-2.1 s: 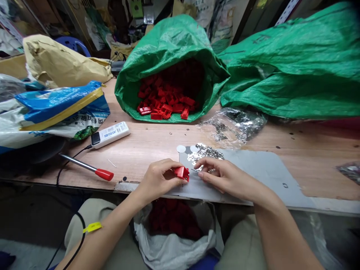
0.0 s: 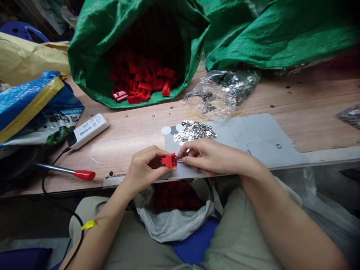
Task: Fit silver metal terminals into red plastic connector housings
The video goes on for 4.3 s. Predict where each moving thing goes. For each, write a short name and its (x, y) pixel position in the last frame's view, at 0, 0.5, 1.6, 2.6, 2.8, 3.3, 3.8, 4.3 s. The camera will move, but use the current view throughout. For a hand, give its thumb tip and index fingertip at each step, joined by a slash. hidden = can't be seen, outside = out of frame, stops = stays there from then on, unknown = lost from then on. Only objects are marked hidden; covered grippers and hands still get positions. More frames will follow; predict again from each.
red plastic connector housing: (170, 160) (169, 162) (169, 161) (170, 161) (170, 161) (170, 161) (152, 145) (154, 148)
thin silver metal terminal: (180, 160) (178, 161) (179, 160) (178, 159) (178, 160) (179, 158) (166, 153) (164, 151)
left hand: (174, 168)/(172, 158) (173, 169)/(171, 158) (174, 168)/(171, 159) (173, 169)/(169, 160) (174, 168)/(171, 159) (174, 169)/(169, 161) (145, 137)/(150, 145) (151, 139)/(149, 158)
right hand: (184, 161)/(179, 163) (180, 163)/(181, 168) (183, 162)/(184, 165) (182, 161)/(184, 163) (182, 160)/(183, 164) (181, 160)/(183, 164) (169, 154)/(158, 138) (166, 152)/(154, 142)

